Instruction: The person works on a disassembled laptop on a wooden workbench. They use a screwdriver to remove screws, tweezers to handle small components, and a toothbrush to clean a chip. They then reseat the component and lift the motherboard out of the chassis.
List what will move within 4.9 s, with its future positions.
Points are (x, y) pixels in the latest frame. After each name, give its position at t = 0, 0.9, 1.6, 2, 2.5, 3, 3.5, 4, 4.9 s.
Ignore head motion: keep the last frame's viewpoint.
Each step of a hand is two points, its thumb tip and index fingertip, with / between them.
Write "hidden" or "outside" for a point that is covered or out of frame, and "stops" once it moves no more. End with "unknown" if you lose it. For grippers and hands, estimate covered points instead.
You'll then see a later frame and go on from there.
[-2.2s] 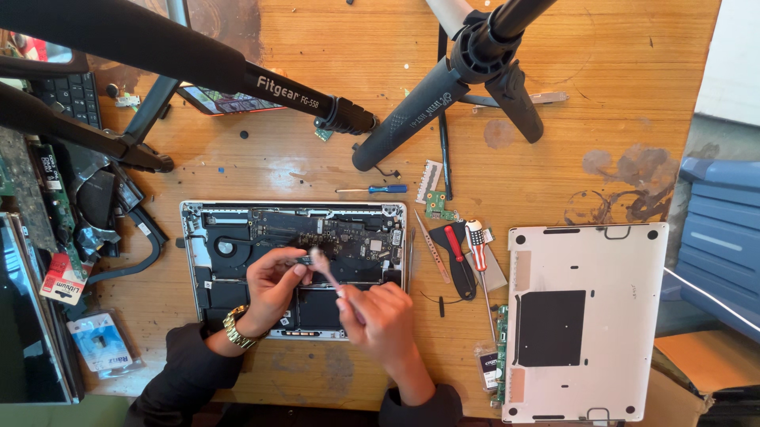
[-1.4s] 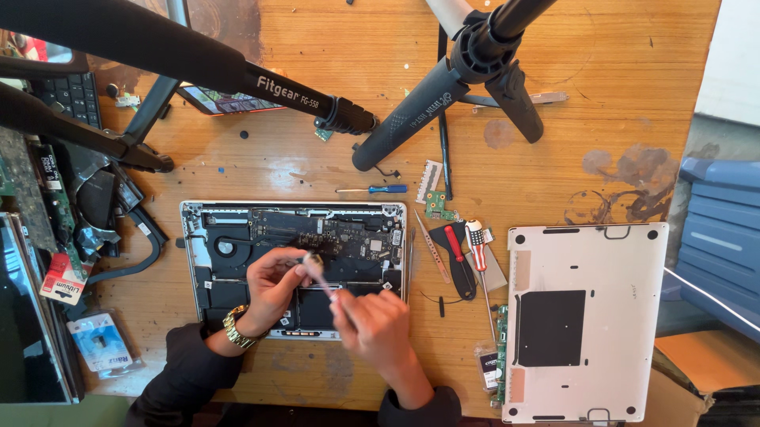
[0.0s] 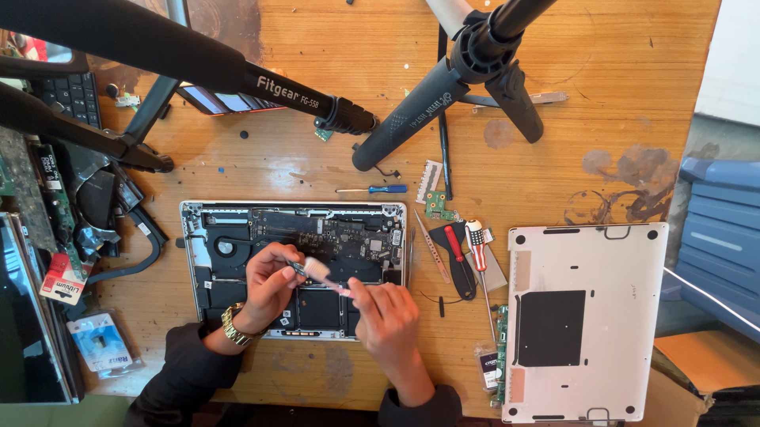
pink toothbrush: (353, 294) (363, 293) (355, 303) (361, 295) (357, 304) (368, 296) (360, 298) (366, 300) (359, 301)
small circuit card: (298, 268) (300, 269) (307, 276) (306, 275) (307, 277) (306, 276) (310, 280) stops
left hand: (288, 269)/(295, 260) (295, 274)/(299, 265) (299, 276)/(304, 268) (298, 276)/(304, 267) (299, 279)/(304, 271) (299, 277)/(308, 268) stops
right hand: (360, 291)/(352, 278) (379, 289)/(366, 279) (361, 296)/(365, 283) (361, 293)/(367, 280) (359, 295)/(364, 283) (363, 295)/(370, 282) (362, 296)/(369, 283) (365, 295)/(371, 282) (359, 295)/(365, 281)

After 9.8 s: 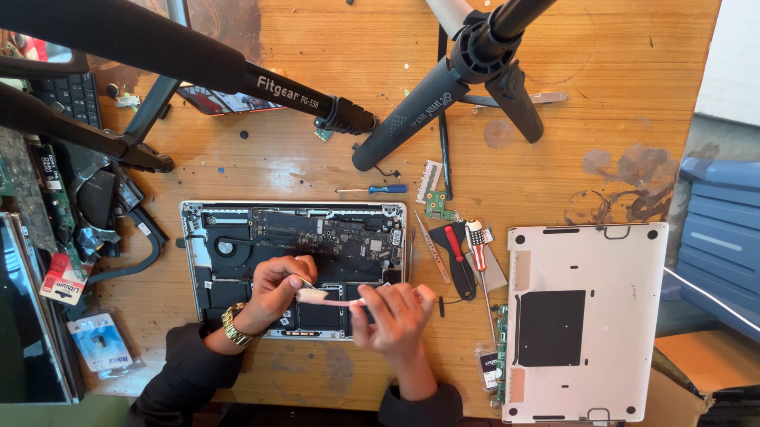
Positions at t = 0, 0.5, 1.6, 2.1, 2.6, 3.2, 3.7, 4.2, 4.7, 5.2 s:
pink toothbrush: (354, 304) (361, 307) (354, 295) (351, 304) (355, 302) (345, 306) (362, 292) (493, 297) (478, 300) (478, 300)
small circuit card: (304, 282) (302, 285) (301, 279) (301, 275) (301, 275) (301, 276) (298, 273) (311, 273) (333, 277) (341, 275)
left hand: (295, 279)/(307, 285) (294, 281)/(304, 288) (292, 279)/(298, 283) (287, 273)/(296, 278) (287, 271)/(296, 277) (288, 272)/(297, 276) (286, 270)/(297, 275) (303, 278)/(308, 263) (335, 288)/(333, 269) (336, 286)/(337, 270)
right hand: (357, 301)/(365, 289) (360, 306)/(366, 291) (356, 295)/(364, 281) (353, 297)/(362, 283) (353, 300)/(363, 286) (347, 300)/(354, 287) (362, 293)/(368, 280) (489, 297)/(498, 291) (366, 292)/(370, 274) (348, 282)/(348, 268)

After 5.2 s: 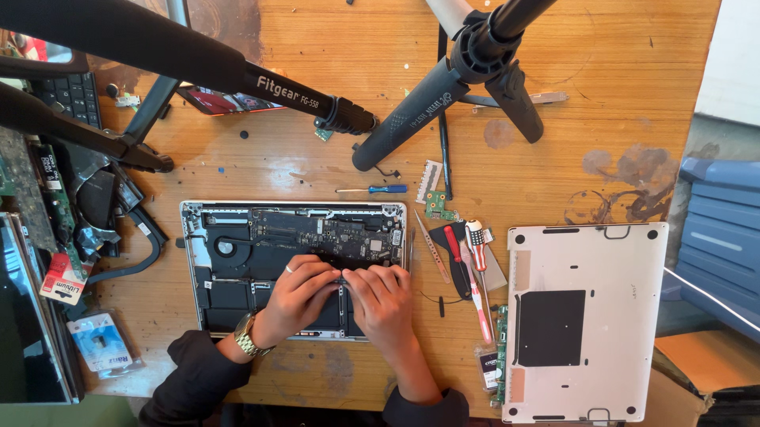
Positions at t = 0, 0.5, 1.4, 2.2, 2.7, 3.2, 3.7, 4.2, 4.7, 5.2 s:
small circuit card: (341, 275) (353, 253) stops
left hand: (336, 285)/(336, 270) (330, 265)/(343, 246) (343, 260)/(348, 244) (347, 260)/(351, 245) (348, 258)/(352, 243) (349, 258)/(354, 245) (349, 258)/(353, 245) (327, 255)/(341, 242) (327, 242)/(331, 225) (335, 247)/(340, 226)
right hand: (347, 282)/(347, 268) (377, 269)/(387, 253) (370, 268)/(368, 250) (375, 271)/(365, 251) (378, 273)/(366, 252) (378, 274)/(365, 253) (380, 275)/(364, 251) (377, 274)/(370, 249) (341, 260)/(393, 221) (342, 254)/(391, 219)

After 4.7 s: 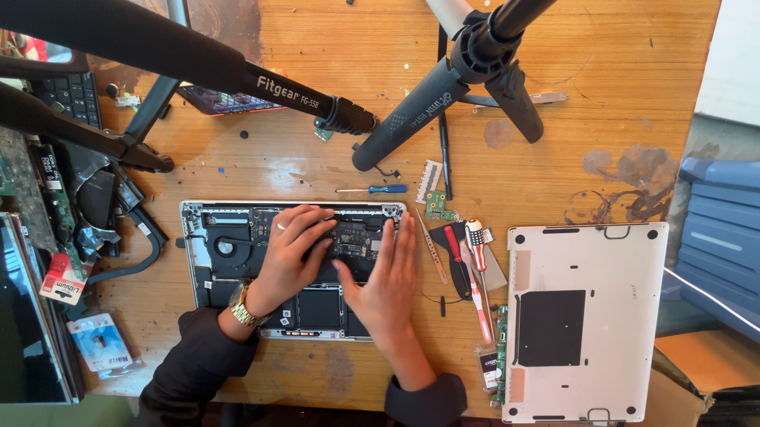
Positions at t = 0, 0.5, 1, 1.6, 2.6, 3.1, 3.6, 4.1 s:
left hand: (326, 240)/(330, 223) (334, 246)/(339, 225) (332, 253)/(334, 242) (330, 256)/(337, 245) stops
right hand: (340, 259)/(392, 219) (341, 252)/(390, 217) (342, 253)/(386, 219) (340, 253)/(388, 217) (341, 249)/(387, 219) (350, 251)/(397, 217) (354, 248)/(395, 217) (405, 255)/(419, 242)

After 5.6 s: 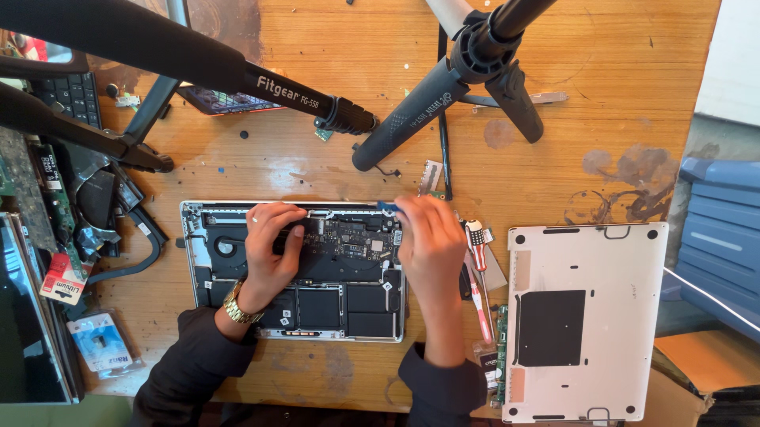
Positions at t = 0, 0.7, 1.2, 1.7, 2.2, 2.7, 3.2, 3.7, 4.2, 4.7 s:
small blue screwdriver: (385, 205) (374, 286) (334, 279) (332, 276) (327, 273) (329, 268) (332, 264) (334, 259) (338, 256) (337, 252)
left hand: (302, 226)/(301, 213) (302, 224)/(307, 214) (305, 228)/(306, 214) (309, 229)/(306, 211) (330, 258)/(331, 246) (336, 260)/(336, 251) (338, 260)/(341, 250) (332, 254)/(342, 249) (335, 257)/(340, 247) (328, 253)/(336, 239)
right hand: (404, 213)/(402, 203) (375, 294)/(381, 276) (322, 273)/(339, 266) (320, 272)/(337, 263) (310, 270)/(345, 273) (316, 281)/(314, 260) (323, 280)/(317, 264) (327, 274)/(328, 260) (317, 275)/(332, 264) (316, 267)/(334, 268)

